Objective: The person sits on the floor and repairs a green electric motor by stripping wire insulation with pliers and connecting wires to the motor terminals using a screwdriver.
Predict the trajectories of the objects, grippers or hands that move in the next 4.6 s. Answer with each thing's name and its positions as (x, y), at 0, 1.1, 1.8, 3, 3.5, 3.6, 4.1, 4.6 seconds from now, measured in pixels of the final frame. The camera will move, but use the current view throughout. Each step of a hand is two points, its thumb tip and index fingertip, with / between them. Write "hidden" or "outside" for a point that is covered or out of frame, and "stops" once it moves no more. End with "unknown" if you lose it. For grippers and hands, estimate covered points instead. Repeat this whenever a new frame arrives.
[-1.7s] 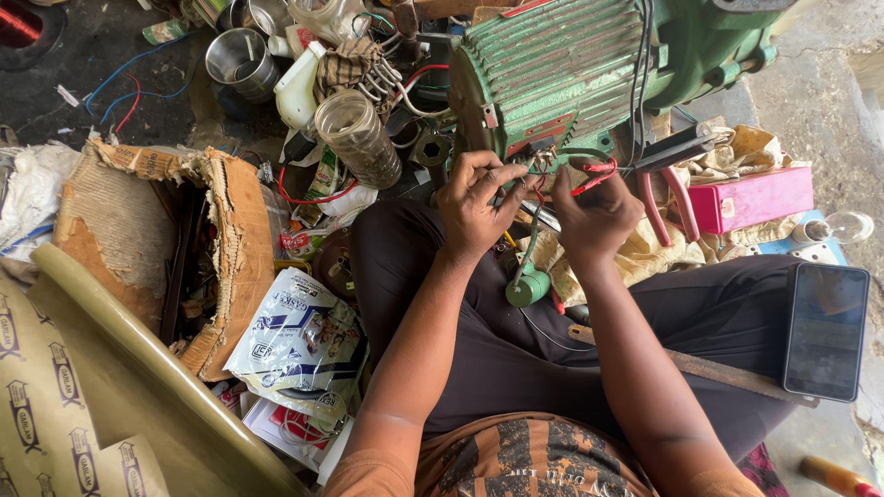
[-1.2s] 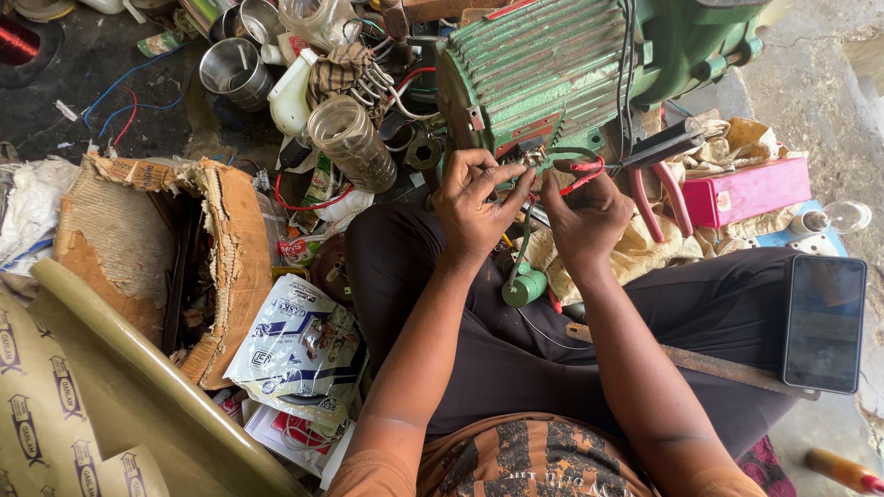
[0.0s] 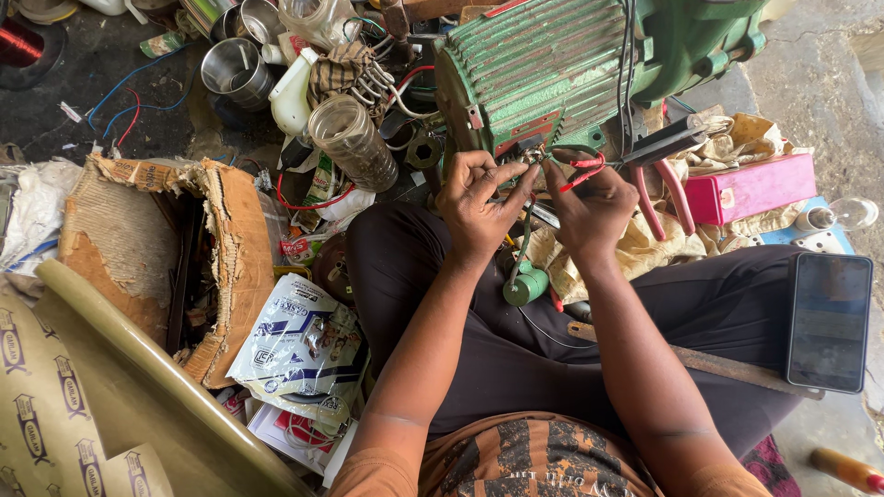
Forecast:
left hand: (532, 171)/(521, 160) (537, 162)/(510, 151) (540, 162)/(529, 148) (535, 155)/(515, 141) (533, 161)/(512, 144) (531, 166)/(514, 144) (539, 169)/(511, 146) (504, 209)/(499, 195)
right hand: (550, 167)/(559, 154) (553, 163)/(555, 153) (554, 162)/(556, 157) (552, 164)/(554, 158) (550, 168)/(554, 155) (546, 167)/(553, 152) (568, 183)/(569, 187) (619, 198)/(604, 193)

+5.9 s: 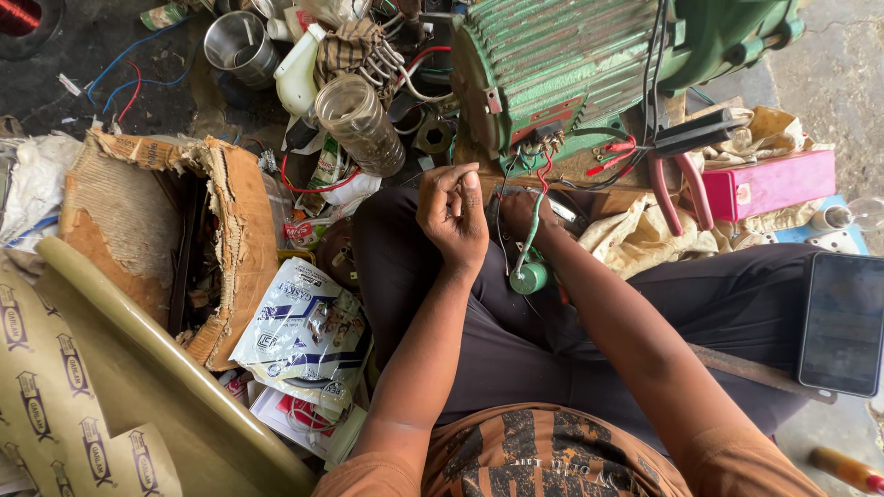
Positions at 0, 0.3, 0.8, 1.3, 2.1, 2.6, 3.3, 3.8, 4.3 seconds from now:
left hand: (474, 175)/(476, 167) (475, 175)/(477, 167) (473, 174)/(476, 166) (484, 174)/(485, 167) (488, 175)/(489, 167) (487, 175)/(490, 168) (490, 175)/(491, 169) (490, 176)/(492, 169) (532, 179)/(520, 167)
right hand: (507, 223)/(512, 213) (502, 223)/(506, 211) (546, 233)/(547, 234) (562, 177)/(564, 159) (564, 153)/(571, 135) (564, 155)/(569, 135) (562, 155)/(572, 145) (561, 153)/(572, 144) (577, 161)/(582, 149)

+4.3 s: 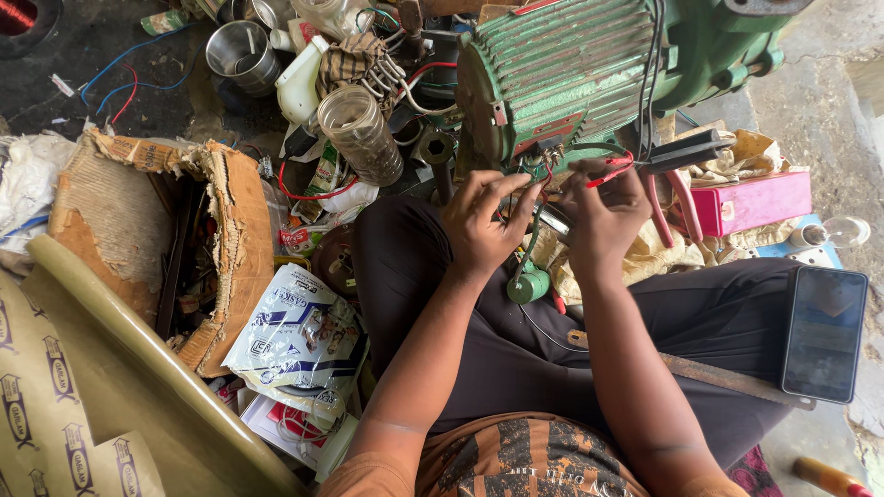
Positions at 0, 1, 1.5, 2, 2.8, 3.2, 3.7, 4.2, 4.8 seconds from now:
left hand: (533, 187)/(522, 174) (543, 174)/(534, 160) (541, 170)/(534, 157) (539, 174)/(537, 159) (552, 168)/(543, 157) (552, 157)/(557, 145) (556, 151)/(555, 149) (552, 180)/(547, 172) (558, 175)/(553, 162)
right hand: (576, 171)/(581, 160) (557, 163)/(570, 149) (558, 160)/(570, 145) (558, 165)/(570, 155) (565, 176)/(579, 165) (565, 179)/(582, 168) (561, 183)/(575, 171) (562, 170)/(576, 162) (562, 174)/(574, 157)

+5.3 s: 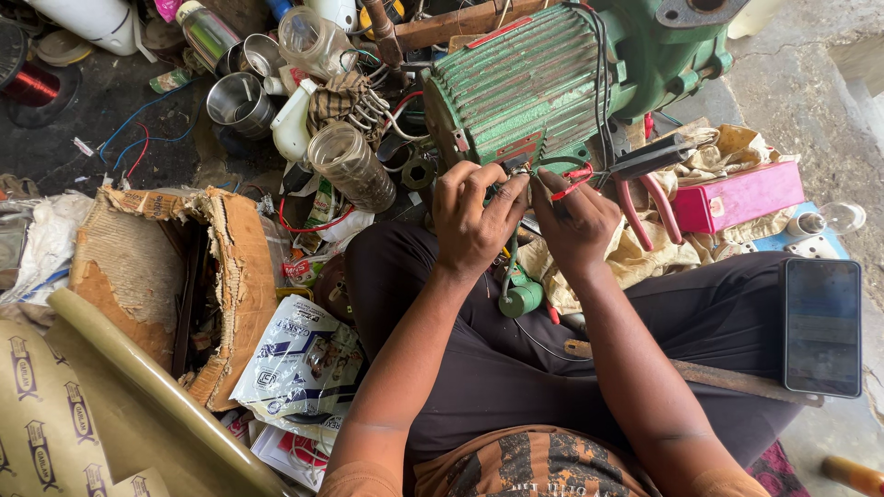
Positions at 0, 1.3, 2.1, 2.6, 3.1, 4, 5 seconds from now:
left hand: (521, 186)/(524, 174) (512, 179)/(496, 148) (505, 179)/(437, 131) (505, 182)/(424, 129) (496, 190)/(492, 181) (500, 193)/(502, 186) (504, 194)/(493, 183)
right hand: (535, 184)/(544, 171) (528, 178)/(532, 161) (530, 179)/(532, 157) (527, 178)/(531, 158) (526, 177)/(526, 156) (526, 178)/(531, 165) (575, 278)/(586, 273)

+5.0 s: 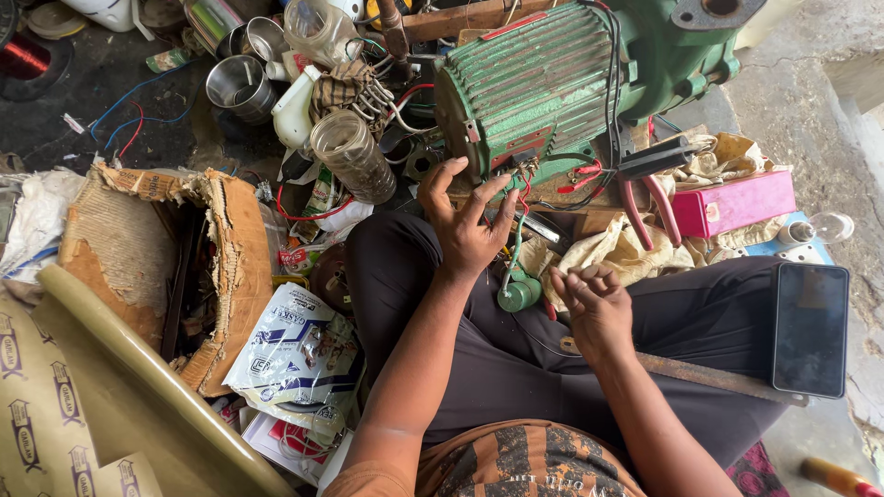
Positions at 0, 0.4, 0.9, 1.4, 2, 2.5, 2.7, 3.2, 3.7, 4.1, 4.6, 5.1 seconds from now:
left hand: (514, 190)/(504, 179) (509, 192)/(501, 186) (506, 193)/(500, 186) (506, 193)/(500, 186) (506, 194)/(500, 186) (506, 193)/(500, 186) (505, 194)/(499, 186) (506, 193)/(497, 186) (507, 196)/(499, 187) (510, 191)/(503, 177) (509, 193)/(502, 178) (431, 162)/(409, 136)
right hand: (575, 278)/(586, 274) (565, 212)/(575, 209) (543, 178)/(552, 178) (539, 180)/(548, 191) (541, 175)/(552, 184) (544, 172)/(553, 179) (549, 166)/(557, 171) (546, 201)/(553, 169) (551, 210)/(558, 178) (546, 204)/(549, 163) (541, 171)/(551, 162) (545, 160)/(549, 177)

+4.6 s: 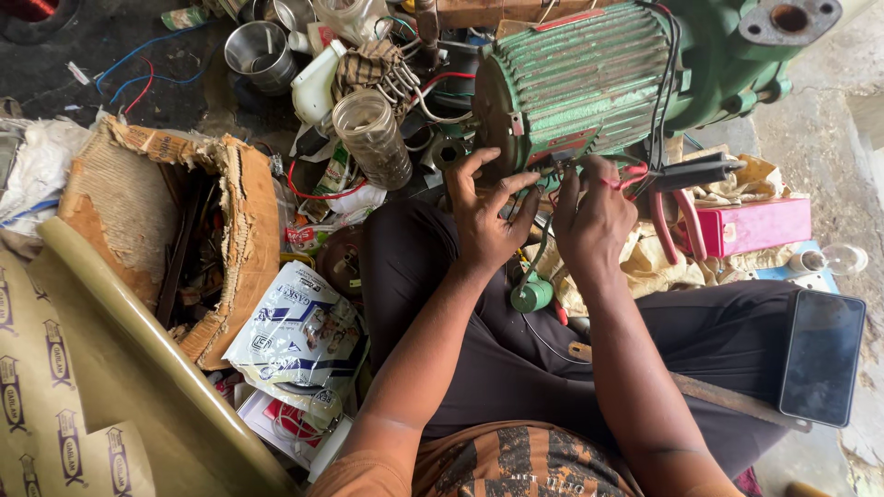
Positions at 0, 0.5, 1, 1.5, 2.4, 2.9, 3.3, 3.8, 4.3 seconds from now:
pliers with pink-red handles: (673, 214) (673, 214) (673, 214) (673, 214) (673, 214) (665, 215) (688, 241) (694, 246) (637, 348)
black cylindrical capacitor with leads: (691, 171) (691, 171) (691, 171) (691, 171) (691, 171) (691, 171) (714, 225) (709, 240) (589, 262)
left hand: (537, 188)/(533, 172) (462, 149)/(441, 120) (471, 126)/(460, 115) (545, 188)/(541, 173) (541, 187)/(541, 174) (540, 196)/(545, 176) (547, 193)/(543, 179) (551, 192)/(546, 176) (549, 189)/(553, 180)
right hand: (573, 169)/(585, 161) (576, 159)/(578, 176) (575, 161)/(579, 180) (572, 164)/(577, 180) (572, 165)/(575, 167) (649, 250)/(682, 209) (694, 295)/(704, 245) (697, 284)/(676, 263) (668, 397)/(645, 356)

